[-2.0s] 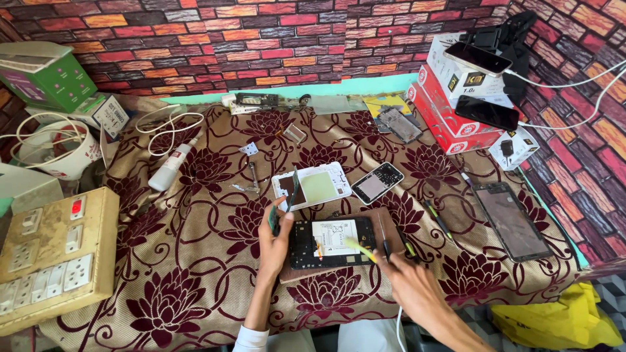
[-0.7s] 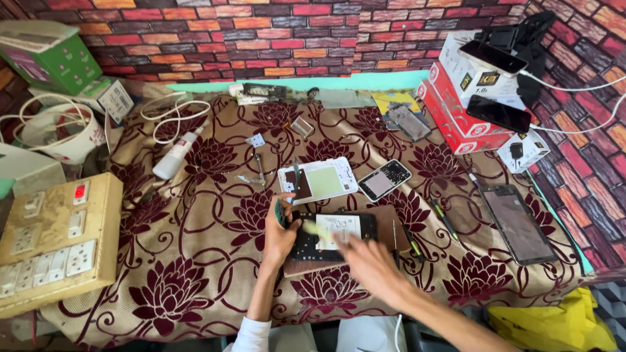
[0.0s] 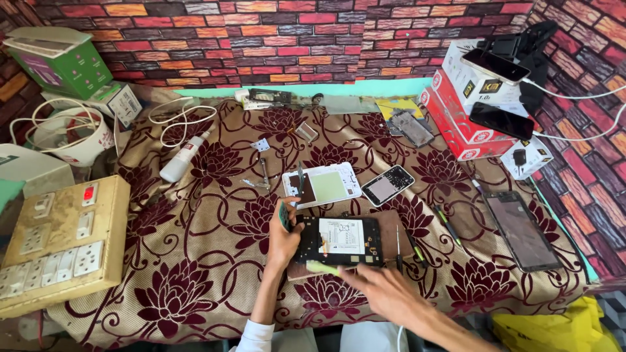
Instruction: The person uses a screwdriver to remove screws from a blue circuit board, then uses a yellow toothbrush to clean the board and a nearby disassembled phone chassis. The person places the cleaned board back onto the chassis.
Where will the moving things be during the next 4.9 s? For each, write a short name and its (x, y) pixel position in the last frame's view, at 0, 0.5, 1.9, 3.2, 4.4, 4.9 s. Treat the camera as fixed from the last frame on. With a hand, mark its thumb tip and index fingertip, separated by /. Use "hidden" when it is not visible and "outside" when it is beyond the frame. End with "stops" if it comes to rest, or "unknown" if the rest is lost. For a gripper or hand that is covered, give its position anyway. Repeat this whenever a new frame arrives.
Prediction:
yellow toothbrush: (338, 272) (398, 254) (419, 282) (411, 213) (446, 238) (446, 238)
blue circuit board: (291, 200) (291, 201) (292, 201) (288, 200) (317, 236) (324, 225)
black soldering iron with white cord: (399, 266) (399, 266) (411, 294) (401, 250) stops
left hand: (303, 229)/(300, 202) (302, 229)/(300, 201) (300, 230)/(301, 204) (285, 207)/(297, 206) (271, 208)/(294, 205) (282, 211)/(300, 213)
right hand: (382, 287)/(345, 264) (426, 289)/(397, 252) (405, 306)/(413, 303) (410, 229)/(408, 223) (355, 224)/(356, 218) (360, 204)/(357, 195)

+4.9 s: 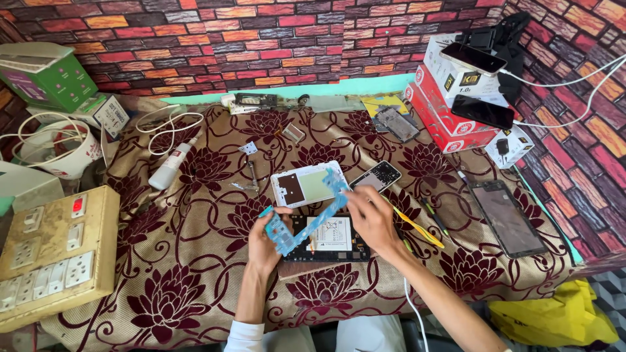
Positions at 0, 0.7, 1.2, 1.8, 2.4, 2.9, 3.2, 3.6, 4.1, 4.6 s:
blue circuit board: (313, 224) (322, 191) (327, 185) (329, 198) (323, 217) (333, 180) (340, 198) (340, 210) (338, 262) (334, 283)
left hand: (272, 212)/(289, 213) (310, 241)/(309, 221) (280, 216)/(284, 197) (271, 208)/(275, 200) (302, 228)/(305, 220) (294, 216)/(278, 193) (316, 238)/(309, 212) (299, 225)/(302, 213) (295, 228)/(301, 213) (295, 212)/(303, 205)
right hand: (349, 202)/(345, 193) (328, 219)/(324, 204) (347, 206)/(339, 187) (354, 203)/(345, 192) (336, 208)/(328, 201) (357, 187)/(352, 182) (332, 228)/(333, 200) (335, 232)/(328, 215) (356, 264)/(351, 256) (346, 288)/(348, 277)

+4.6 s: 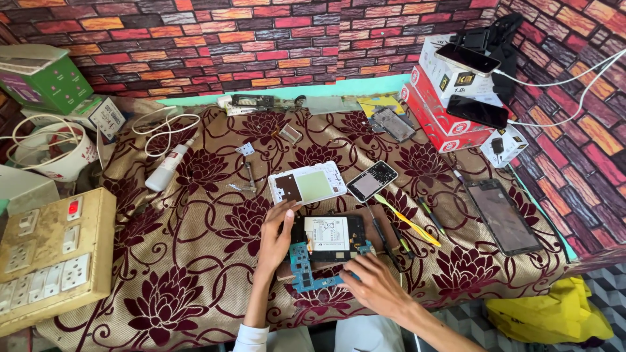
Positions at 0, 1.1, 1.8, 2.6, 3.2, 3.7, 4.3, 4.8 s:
blue circuit board: (331, 281) (334, 268) (337, 263) stops
left hand: (292, 210)/(299, 203) (313, 289)/(302, 226) (308, 281)/(299, 226) (304, 267)/(295, 228) (304, 265)/(294, 226) (307, 274)/(302, 247) (307, 274)/(303, 250) (301, 274)/(305, 247)
right hand: (343, 285)/(345, 274) (346, 274)/(343, 264) (378, 266)/(370, 255) (375, 263)/(368, 251) (378, 268)/(367, 253) (386, 261)/(375, 251) (386, 259)/(375, 249) (394, 252)/(382, 239)

